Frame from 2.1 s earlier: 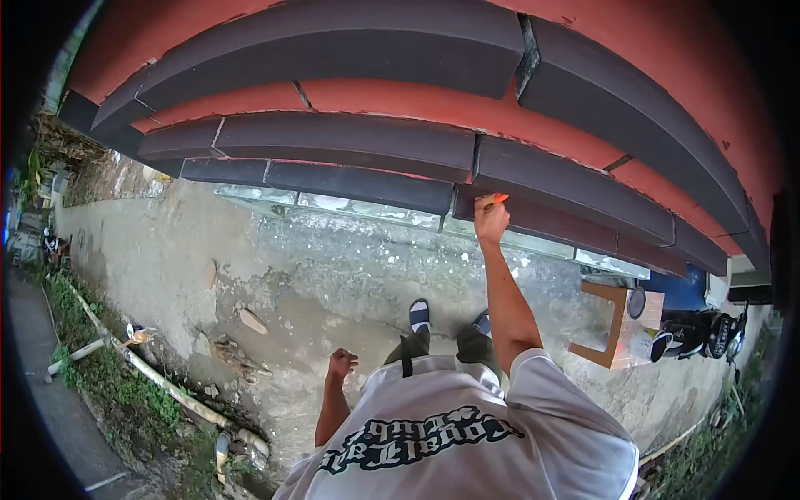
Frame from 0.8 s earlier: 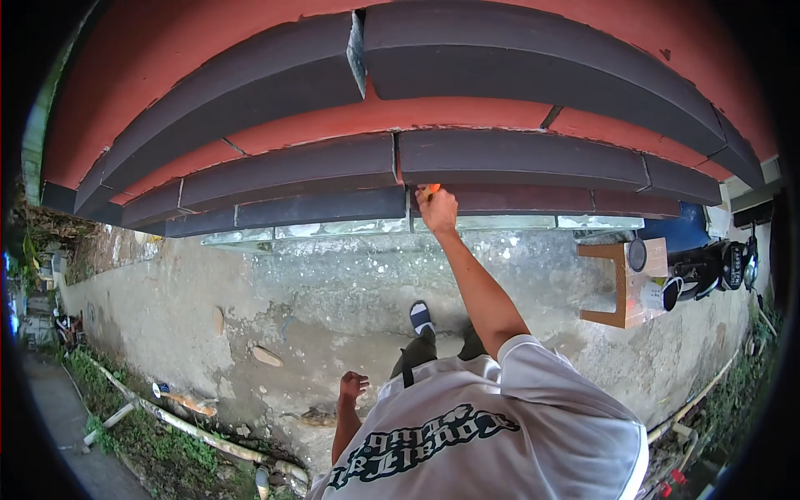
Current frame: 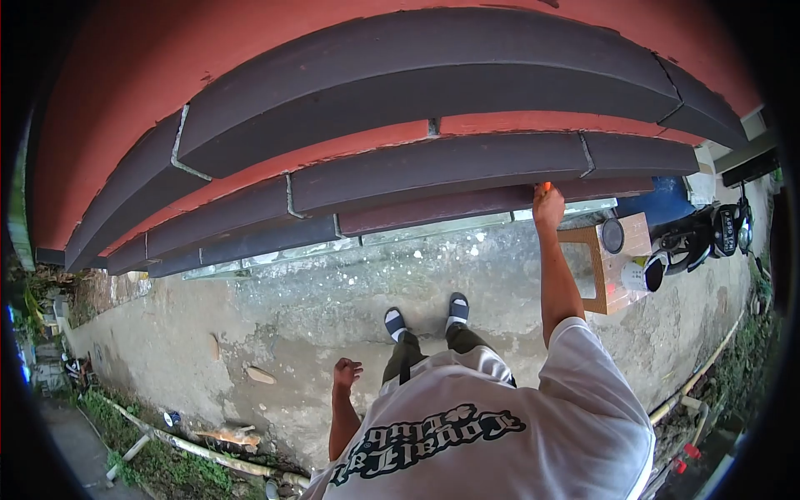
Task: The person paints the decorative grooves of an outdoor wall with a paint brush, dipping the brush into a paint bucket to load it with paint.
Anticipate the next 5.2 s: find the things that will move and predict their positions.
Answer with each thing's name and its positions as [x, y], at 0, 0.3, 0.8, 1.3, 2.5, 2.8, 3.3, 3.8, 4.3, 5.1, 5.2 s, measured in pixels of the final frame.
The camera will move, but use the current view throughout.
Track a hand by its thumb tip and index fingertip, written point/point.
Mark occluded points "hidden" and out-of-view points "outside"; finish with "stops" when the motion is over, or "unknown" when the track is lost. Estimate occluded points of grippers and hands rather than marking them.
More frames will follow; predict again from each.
paint brush with orange handle: [542, 189] [456, 199] [561, 188] [465, 196] [448, 202] [507, 193] [369, 210] [457, 196] [368, 222] [346, 217] [382, 209]
left hand: [355, 363]/[354, 363] [371, 360]/[369, 360] [384, 356]/[386, 357] [384, 355]/[386, 356] [366, 366]/[369, 367] [358, 370]/[361, 372] [336, 374]/[338, 375] [321, 371]/[323, 371] [312, 371]/[315, 371] stops
right hand: [538, 186]/[544, 187] [451, 202]/[453, 195] [553, 183]/[559, 183] [465, 186]/[471, 180] [447, 190]/[455, 188] [508, 180]/[516, 178] [365, 203]/[375, 195] [455, 191]/[467, 191] [359, 223]/[366, 219] [340, 217]/[347, 215] [371, 210]/[379, 208]

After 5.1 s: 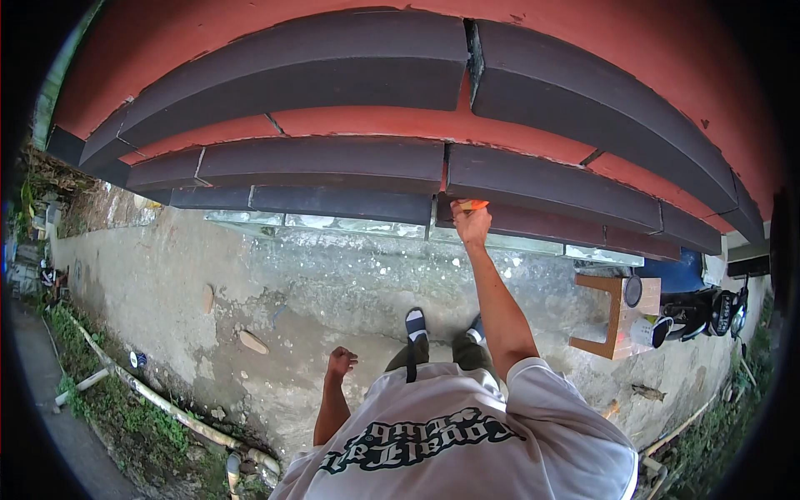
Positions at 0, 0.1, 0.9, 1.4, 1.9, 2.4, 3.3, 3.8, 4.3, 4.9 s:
paint brush with orange handle: [460, 206] [494, 209] hidden hidden hidden [503, 214] [570, 229] [572, 224] [612, 236] [565, 220]
left hand: [349, 352]/[351, 353] [349, 353]/[351, 355] [346, 362]/[349, 364] [346, 365]/[349, 366] [347, 371]/[349, 373] [345, 360]/[347, 360] [393, 358]/[395, 359] [424, 364]/[426, 365] [439, 362]/[439, 362] [441, 359]/[440, 360]
right hand: [455, 203]/[460, 204] [484, 208]/[490, 208] [488, 196]/[501, 190] [440, 190]/[447, 186] [475, 195]/[484, 193] [496, 214]/[502, 215] [562, 226]/[567, 226] [572, 228]/[577, 223] [609, 232]/[611, 232] [567, 212]/[571, 211]

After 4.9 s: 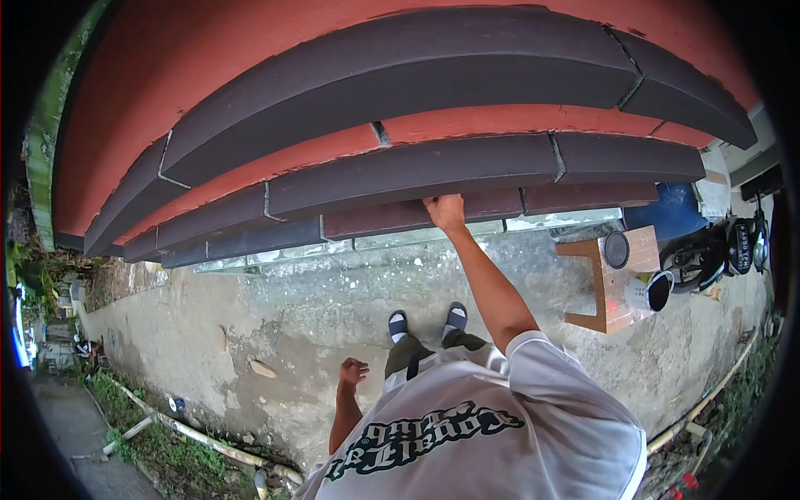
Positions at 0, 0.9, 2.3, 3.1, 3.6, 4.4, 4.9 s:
paint brush with orange handle: [431, 201] hidden [424, 206] [366, 221] [523, 199] [376, 213] [396, 210]
left hand: [359, 362]/[361, 362] [347, 364]/[349, 365] [306, 358]/[308, 360] [306, 370]/[310, 372] [320, 349]/[321, 348] [321, 359]/[323, 361] [315, 375]/[318, 376]
right hand: [431, 192]/[439, 189] [447, 194]/[453, 181] [420, 199]/[427, 198] [357, 223]/[360, 220] [517, 197]/[524, 198] [373, 209]/[380, 196] [348, 210]/[360, 198]

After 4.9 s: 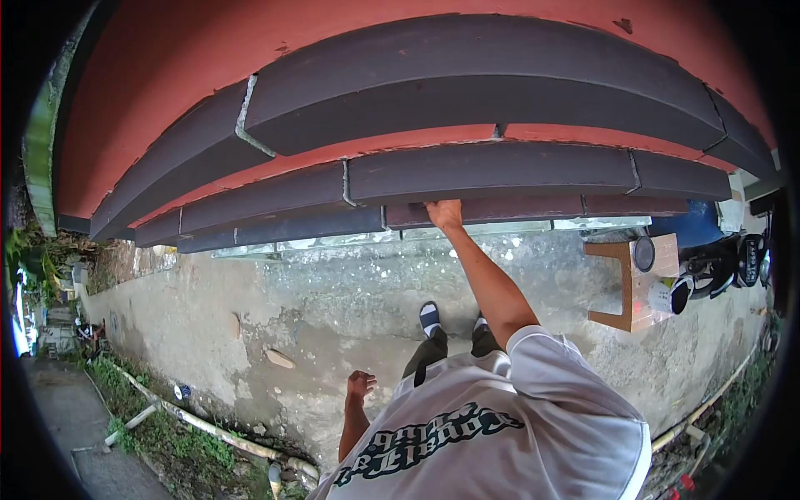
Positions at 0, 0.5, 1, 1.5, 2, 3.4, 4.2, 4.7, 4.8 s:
paint brush with orange handle: [480, 204] [503, 203] [525, 203] [403, 216] [534, 201] [617, 358] [670, 419] [687, 396] [691, 389]
left hand: [365, 373]/[368, 374] [373, 360]/[373, 359] [371, 377]/[373, 378] [359, 362]/[362, 364] [380, 361]/[383, 362] [451, 379]/[449, 378] [541, 404]/[539, 402] [579, 399]/[577, 396] [589, 398]/[587, 394]
right hand: [423, 199]/[435, 188] [568, 187]/[572, 182] [520, 192]/[528, 197] [396, 216]/[399, 215] [525, 199]/[527, 200] [629, 360]/[622, 353] [675, 422]/[673, 415] [690, 399]/[688, 394] [693, 392]/[692, 388]

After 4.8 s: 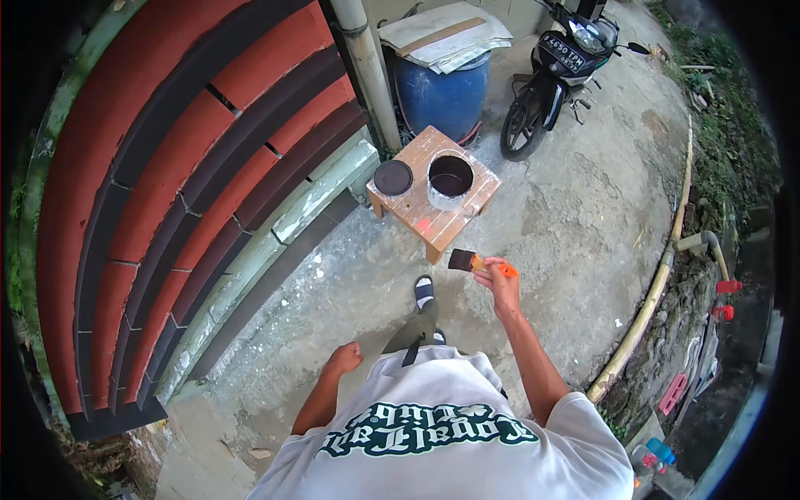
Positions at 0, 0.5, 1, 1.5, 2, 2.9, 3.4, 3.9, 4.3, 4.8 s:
paint brush with orange handle: [480, 265] [474, 177] [449, 172] [447, 174] [470, 158] [434, 145] [317, 264] [261, 288] [223, 299] [209, 314]
left hand: [360, 358]/[356, 355] [382, 296]/[378, 295] [423, 359]/[419, 362] [435, 348]/[435, 350] [416, 327]/[418, 328] [404, 365]/[403, 364] [436, 441]/[439, 438] [355, 438]/[355, 438] [300, 440]/[301, 441] [272, 428]/[274, 430]
right hand: [490, 264]/[487, 261] [478, 171]/[474, 171] [445, 172]/[441, 168] [443, 173]/[440, 171] [477, 152]/[474, 155] [446, 140]/[431, 139] [322, 259]/[310, 255] [263, 287]/[261, 283] [223, 299]/[224, 291] [207, 316]/[209, 305]

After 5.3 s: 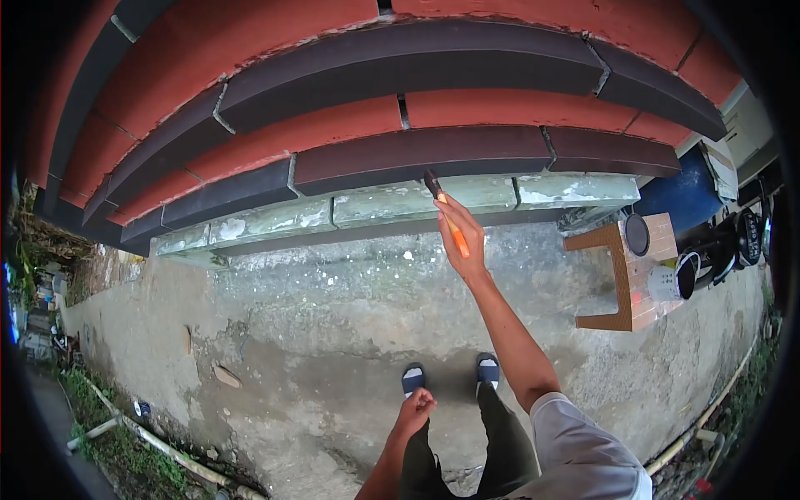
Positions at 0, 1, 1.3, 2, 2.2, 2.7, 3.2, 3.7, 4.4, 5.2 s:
paint brush with orange handle: [448, 211] [530, 204] [473, 206] [473, 214] [528, 205] [498, 208] [476, 212] [527, 199] [511, 212] [458, 207]
left hand: [434, 401]/[430, 399] [457, 393]/[454, 392] [453, 395]/[450, 393] [452, 402]/[450, 401] [442, 401]/[440, 399] [434, 403]/[433, 402] [438, 411]/[435, 410] [453, 423]/[451, 422] [467, 415]/[465, 414] [434, 419]/[432, 417]
right hand: [446, 215]/[442, 201] [523, 202]/[524, 192] [467, 210]/[465, 200] [476, 216]/[474, 206] [525, 204]/[525, 195] [496, 211]/[493, 203] [473, 219]/[468, 212] [521, 200]/[520, 192] [511, 217]/[508, 211] [453, 207]/[450, 199]

